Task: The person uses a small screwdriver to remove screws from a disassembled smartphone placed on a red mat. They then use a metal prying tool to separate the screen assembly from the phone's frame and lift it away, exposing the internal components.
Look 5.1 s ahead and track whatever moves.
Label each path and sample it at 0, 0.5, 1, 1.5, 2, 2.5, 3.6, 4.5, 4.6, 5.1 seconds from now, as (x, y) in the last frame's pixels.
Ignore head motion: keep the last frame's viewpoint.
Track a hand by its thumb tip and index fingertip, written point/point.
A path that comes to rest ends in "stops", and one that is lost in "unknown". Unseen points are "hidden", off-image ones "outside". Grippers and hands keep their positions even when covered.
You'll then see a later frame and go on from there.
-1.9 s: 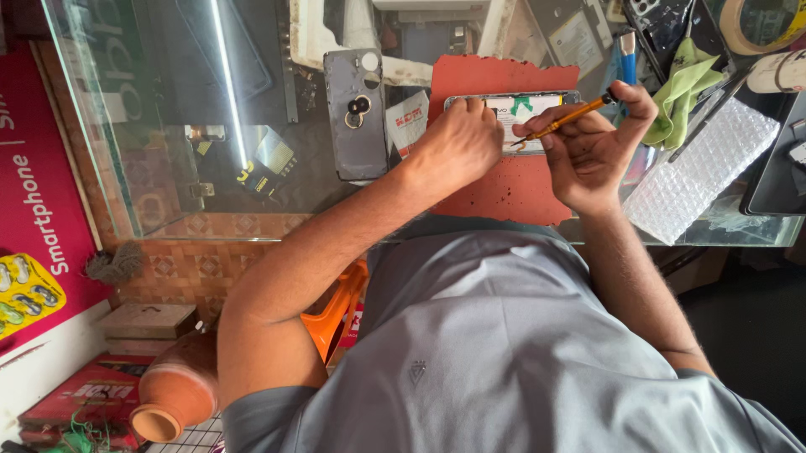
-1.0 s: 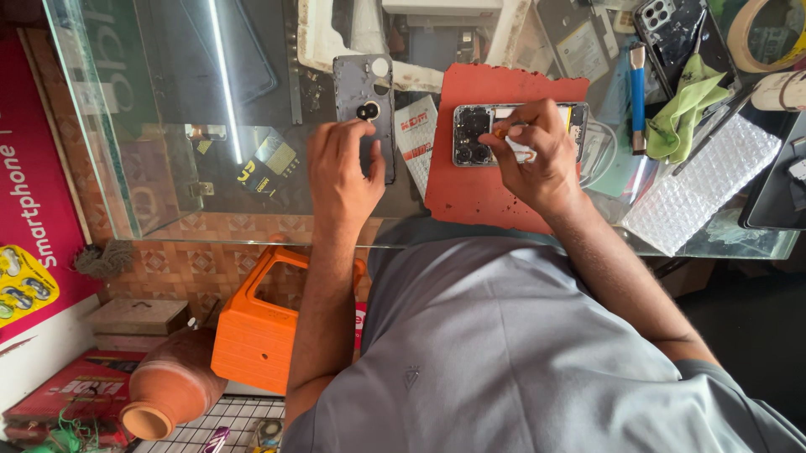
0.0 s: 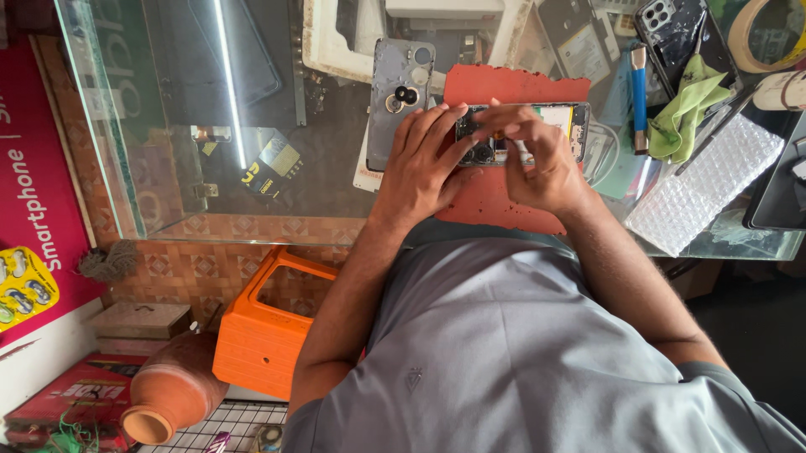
small orange screwdriver: (500, 133) (506, 130) (509, 133) (519, 127) (563, 105) (531, 96) (515, 97) (516, 101) (521, 104) (576, 102)
left hand: (476, 173)/(477, 131) (482, 173)/(475, 137) (483, 172)/(477, 138) (487, 152)/(481, 136) (489, 137)/(482, 132) (445, 135)/(438, 127) (490, 172)/(484, 126) (492, 173)/(485, 127) (490, 172)/(481, 130) (488, 108)/(486, 108)
right hand: (508, 148)/(508, 131) (495, 131)/(512, 112) (493, 131)/(529, 112) (515, 134)/(545, 106) (543, 119)/(601, 76) (513, 110)/(563, 81) (497, 101)/(529, 71) (502, 108)/(533, 84) (521, 108)/(540, 94) (559, 115)/(614, 86)

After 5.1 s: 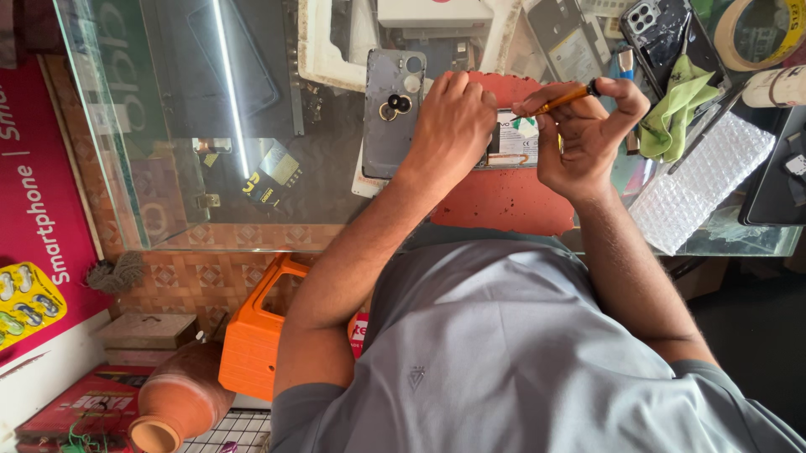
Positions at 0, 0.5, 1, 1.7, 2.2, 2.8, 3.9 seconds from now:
small orange screwdriver: (559, 101) (569, 107) (494, 132) (475, 153) (475, 148) (480, 139) (489, 133)
left hand: (476, 109)/(474, 109) (481, 122)/(473, 103) (408, 128)/(404, 118) (399, 144)/(396, 135) (425, 154)/(424, 141) (454, 172)/(453, 150) (464, 170)/(454, 150)
right hand: (544, 114)/(593, 84) (552, 119)/(607, 90) (486, 143)/(519, 116) (478, 160)/(483, 154) (459, 155)/(486, 136) (465, 164)/(496, 136) (470, 138)/(505, 115)

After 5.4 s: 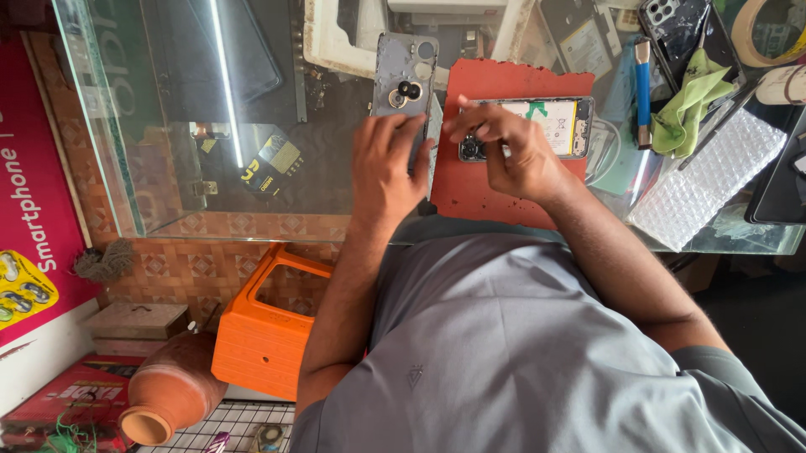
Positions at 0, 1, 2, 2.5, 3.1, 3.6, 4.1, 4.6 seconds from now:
small orange screwdriver: (475, 131) (480, 121) (527, 99) (659, 137) (634, 156) (623, 163) (626, 161) (637, 160)
left hand: (429, 141)/(422, 117) (467, 166)/(462, 138) (472, 139)/(467, 127) (476, 132)/(468, 118) (457, 128)/(451, 122) (431, 135)/(428, 122) (526, 183)/(527, 119) (495, 167)/(489, 104)
right hand: (485, 137)/(486, 134) (470, 133)/(496, 111) (515, 113)/(558, 83) (636, 145)/(713, 130) (612, 167)/(676, 151) (604, 162)/(653, 160) (599, 175)/(656, 168) (625, 159)/(658, 167)

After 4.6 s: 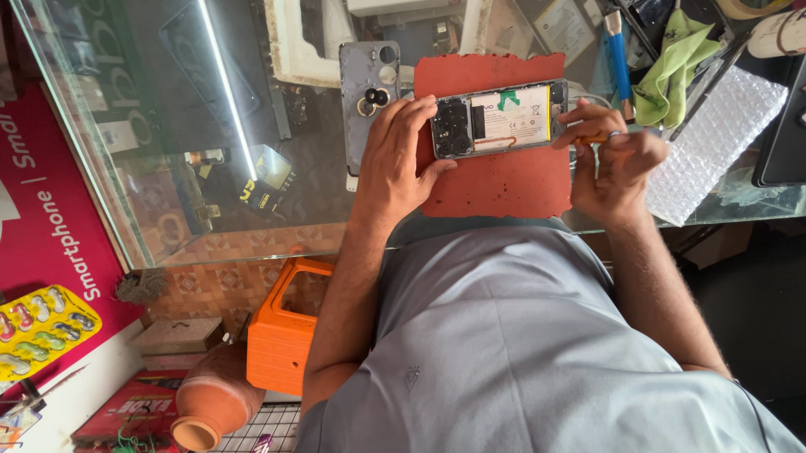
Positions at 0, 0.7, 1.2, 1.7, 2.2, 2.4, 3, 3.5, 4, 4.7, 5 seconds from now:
small orange screwdriver: (592, 140) (610, 137) (652, 128) (598, 127) (457, 151) (453, 156) (488, 114) (493, 113) (491, 112) (486, 122) (461, 148)
left hand: (455, 165)/(432, 104) (533, 156)/(535, 140) (550, 139)/(545, 138) (504, 139)/(498, 128) (366, 140)/(358, 130) (372, 143)/(365, 130) (427, 169)/(429, 164) (420, 163)/(421, 157) (291, 123)/(302, 139) (430, 161)/(425, 138) (431, 166)/(417, 130)
right hand: (585, 138)/(608, 146) (599, 137)/(640, 135) (630, 131)/(703, 117) (577, 135)/(655, 110) (454, 160)/(473, 139) (448, 163)/(463, 145) (477, 128)/(525, 90) (479, 127)/(525, 87) (477, 128)/(522, 87) (472, 139)/(512, 102) (455, 156)/(481, 138)

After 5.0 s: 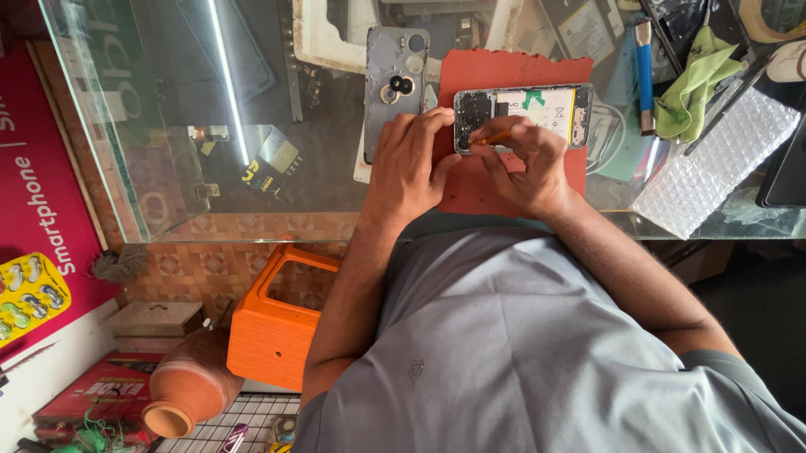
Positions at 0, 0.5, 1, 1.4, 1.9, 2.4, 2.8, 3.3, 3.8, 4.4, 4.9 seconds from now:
small orange screwdriver: (490, 140) (479, 155) (470, 152) (478, 142) (481, 141) (592, 133) (624, 134) (635, 142) (607, 148) stops
left hand: (455, 156)/(449, 116) (456, 152)/(440, 115) (454, 152)/(442, 115) (461, 154)/(447, 115) (462, 155)/(451, 118) (463, 155)/(458, 153) (459, 150)/(450, 141) (433, 140)/(425, 134) (386, 129)/(384, 119) (540, 164)/(535, 125) (554, 154)/(560, 124)
right hand: (480, 149)/(515, 129) (457, 163)/(474, 159) (471, 156)/(476, 150) (467, 149)/(487, 130) (481, 150)/(494, 137) (576, 140)/(629, 125) (602, 141)/(664, 132) (610, 152)/(675, 137) (592, 145)/(638, 150) (597, 152)/(632, 151) (593, 157)/(631, 152)

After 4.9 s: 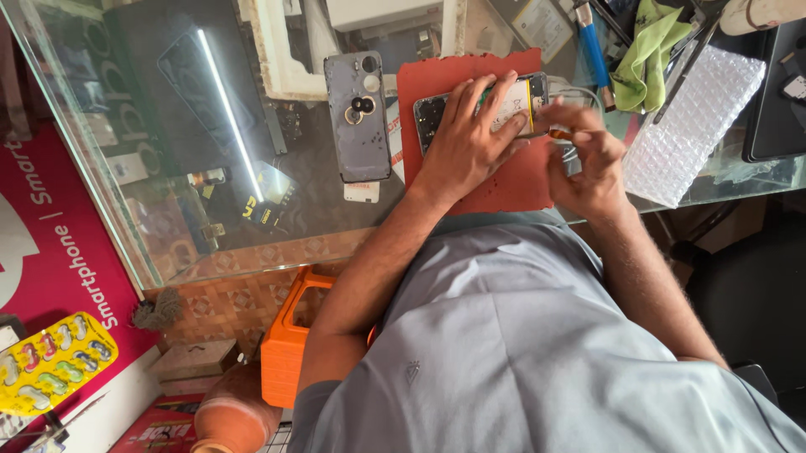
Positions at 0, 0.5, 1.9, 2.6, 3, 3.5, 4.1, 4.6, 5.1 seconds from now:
small orange screwdriver: (562, 135) (574, 124) (619, 109) (556, 116) (582, 102) (567, 110) (568, 109) (602, 97) (633, 95)
left hand: (520, 146)/(519, 115) (529, 144)/(521, 116) (549, 134)/(540, 128) (361, 143)/(356, 133) (390, 134)/(387, 112) (527, 153)/(528, 114) (526, 146)/(530, 110) (538, 123)/(536, 113) (542, 104)/(536, 103)
right hand: (554, 143)/(581, 135) (564, 132)/(595, 126) (590, 119)/(669, 93) (546, 122)/(576, 114) (564, 110)/(616, 88) (560, 118)/(590, 97) (565, 117)/(594, 94) (585, 109)/(640, 83) (609, 106)/(685, 77)

